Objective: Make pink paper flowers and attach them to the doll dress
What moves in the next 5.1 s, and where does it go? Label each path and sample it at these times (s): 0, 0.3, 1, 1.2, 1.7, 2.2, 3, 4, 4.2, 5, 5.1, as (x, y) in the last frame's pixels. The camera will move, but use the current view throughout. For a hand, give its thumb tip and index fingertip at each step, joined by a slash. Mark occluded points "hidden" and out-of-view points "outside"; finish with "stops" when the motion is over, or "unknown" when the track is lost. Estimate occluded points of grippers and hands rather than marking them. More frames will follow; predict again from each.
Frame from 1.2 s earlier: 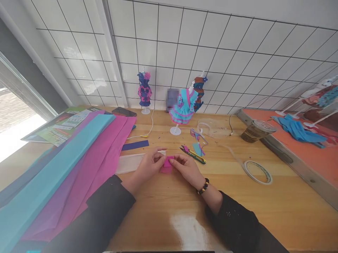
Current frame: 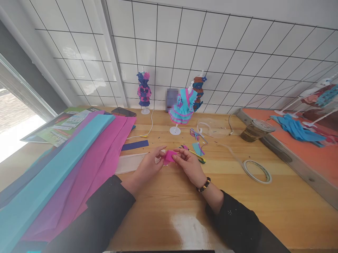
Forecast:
folded pink paper strip: (170, 157) (168, 160) (170, 160) (170, 160) (170, 160) (167, 164) (168, 160) (167, 157) (169, 155) stops
left hand: (163, 159)/(168, 147) (164, 158)/(169, 153) (168, 159)/(174, 162) (169, 158)/(174, 162) (169, 159)/(173, 159) (169, 159)/(169, 158) (168, 158)/(166, 148) (168, 157)/(171, 156) (170, 161)/(173, 156) (169, 158)/(171, 159) (170, 159)/(171, 159)
right hand: (173, 156)/(173, 151) (170, 160)/(170, 153) (171, 160)/(170, 158) (170, 159)/(170, 158) (170, 160)/(170, 158) (171, 158)/(172, 160) (172, 157)/(174, 150) (169, 161)/(169, 156) stops

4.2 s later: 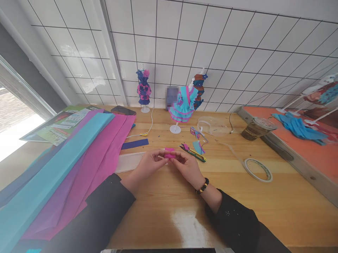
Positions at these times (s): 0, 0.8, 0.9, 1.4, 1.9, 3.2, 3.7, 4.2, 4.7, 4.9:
folded pink paper strip: (170, 154) (170, 156) (170, 156) (171, 157) (169, 158) (171, 161) (170, 161) (173, 155) (175, 152) (175, 152)
left hand: (170, 160)/(173, 154) (169, 157)/(171, 157) (170, 157)/(171, 158) (169, 157)/(169, 159) (168, 158)/(167, 159) (172, 164)/(172, 164) (172, 161)/(172, 162) (169, 158)/(174, 159) (168, 154)/(169, 161) (171, 161)/(170, 164)
right hand: (171, 159)/(169, 155) (172, 158)/(168, 156) (172, 158)/(168, 156) (171, 159)/(168, 158) (173, 155)/(170, 155) (170, 159)/(169, 161) (171, 157)/(169, 158) (175, 153)/(173, 154) (178, 153)/(177, 150) (179, 153)/(177, 151)

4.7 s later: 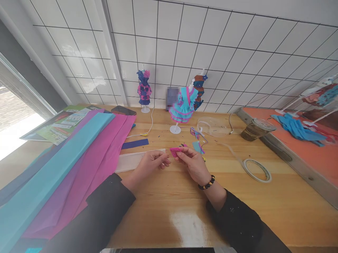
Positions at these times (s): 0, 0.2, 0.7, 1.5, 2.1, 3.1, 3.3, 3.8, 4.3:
folded pink paper strip: (175, 152) (174, 152) (176, 152) (178, 150) (167, 159) (165, 156) (165, 154) (163, 152) (161, 154)
black and yellow thread snips: (203, 160) (203, 160) (203, 160) (203, 160) (203, 160) (191, 151) (189, 151) (184, 147) (183, 149)
small pink paper scrap: (185, 145) (185, 145) (185, 145) (185, 145) (185, 145) (186, 147) (186, 148) (182, 147) (177, 144)
left hand: (168, 154)/(169, 161) (171, 161)/(170, 164) (169, 156)/(162, 167) (169, 158)/(168, 159) (169, 158)/(169, 162) (168, 154)/(165, 157) (168, 154)/(165, 156) (167, 151)/(165, 154) (163, 153)/(162, 147)
right hand: (178, 153)/(177, 150) (178, 154)/(177, 151) (179, 153)/(177, 151) (180, 151)/(180, 149) (174, 161)/(168, 163) (190, 153)/(189, 149) (190, 155)/(190, 151) (191, 150)/(184, 150) (181, 151)/(178, 153)

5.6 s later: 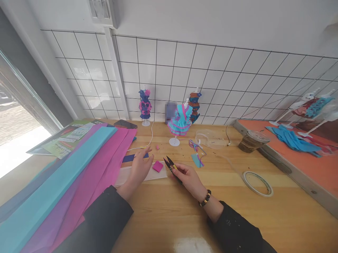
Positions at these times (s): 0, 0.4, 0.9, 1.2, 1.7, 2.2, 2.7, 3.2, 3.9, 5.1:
folded pink paper strip: (157, 167) (157, 167) (157, 167) (157, 167) (157, 167) (158, 167) (160, 166) (159, 167) (161, 167) (170, 167)
black and yellow thread snips: (172, 168) (169, 169) (173, 167) (181, 167) (184, 164) (180, 167) (166, 181) (164, 182) (164, 182) (183, 163)
left hand: (153, 156)/(152, 147) (162, 163)/(162, 165) (145, 153)/(149, 159) (152, 155)/(150, 156) (151, 155)/(150, 150) (159, 164)/(162, 160) (160, 161)/(162, 163) (148, 153)/(139, 140) (158, 164)/(156, 145) (150, 152)/(150, 163)
right hand: (171, 170)/(167, 167) (170, 172)/(165, 170) (173, 168)/(169, 167) (179, 161)/(178, 167) (176, 165)/(179, 172) (171, 167)/(176, 174) (164, 181)/(156, 176) (163, 183)/(157, 179) (164, 184)/(159, 183) (173, 165)/(173, 160)

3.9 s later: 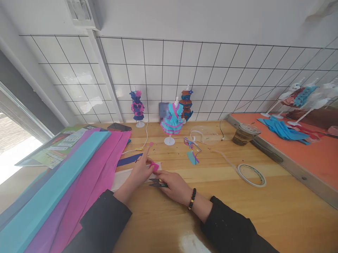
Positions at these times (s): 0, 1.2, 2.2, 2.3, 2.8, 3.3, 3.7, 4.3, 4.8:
folded pink paper strip: (155, 168) (164, 167) (160, 170) (162, 170) (164, 168) (164, 168) (163, 169) (168, 165) (177, 160)
black and yellow thread snips: (159, 183) (177, 162) (173, 166) (172, 167) (175, 164) (176, 162) (175, 164) (180, 161) (183, 162)
left hand: (153, 165)/(150, 146) (144, 154)/(145, 165) (163, 170)/(159, 153) (162, 168)/(159, 154) (148, 155)/(149, 156) (150, 161)/(152, 153) (159, 165)/(155, 152) (153, 159)/(153, 153) (155, 162)/(155, 154)
right hand: (159, 185)/(155, 185) (168, 165)/(168, 160) (166, 167)/(165, 162) (165, 169)/(165, 162) (167, 166)/(168, 161) (167, 166)/(168, 161) (165, 167)/(167, 162) (170, 163)/(170, 160) (178, 163)/(174, 156)

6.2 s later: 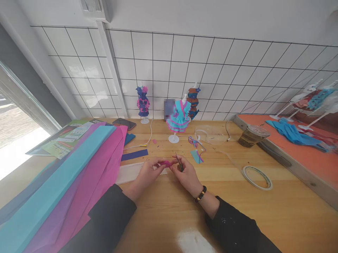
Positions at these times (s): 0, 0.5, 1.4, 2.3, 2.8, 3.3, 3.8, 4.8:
left hand: (166, 165)/(168, 163) (163, 165)/(167, 166) (168, 168)/(169, 159) (166, 165)/(165, 157) (165, 163)/(165, 159) (163, 162)/(162, 158) (169, 167)/(168, 165) (169, 169)/(168, 159)
right hand: (171, 166)/(172, 157) (172, 163)/(172, 158) (173, 163)/(172, 157) (167, 169)/(166, 161) (172, 163)/(169, 160) (171, 167)/(171, 161) (171, 167)/(168, 168) (171, 166)/(170, 164)

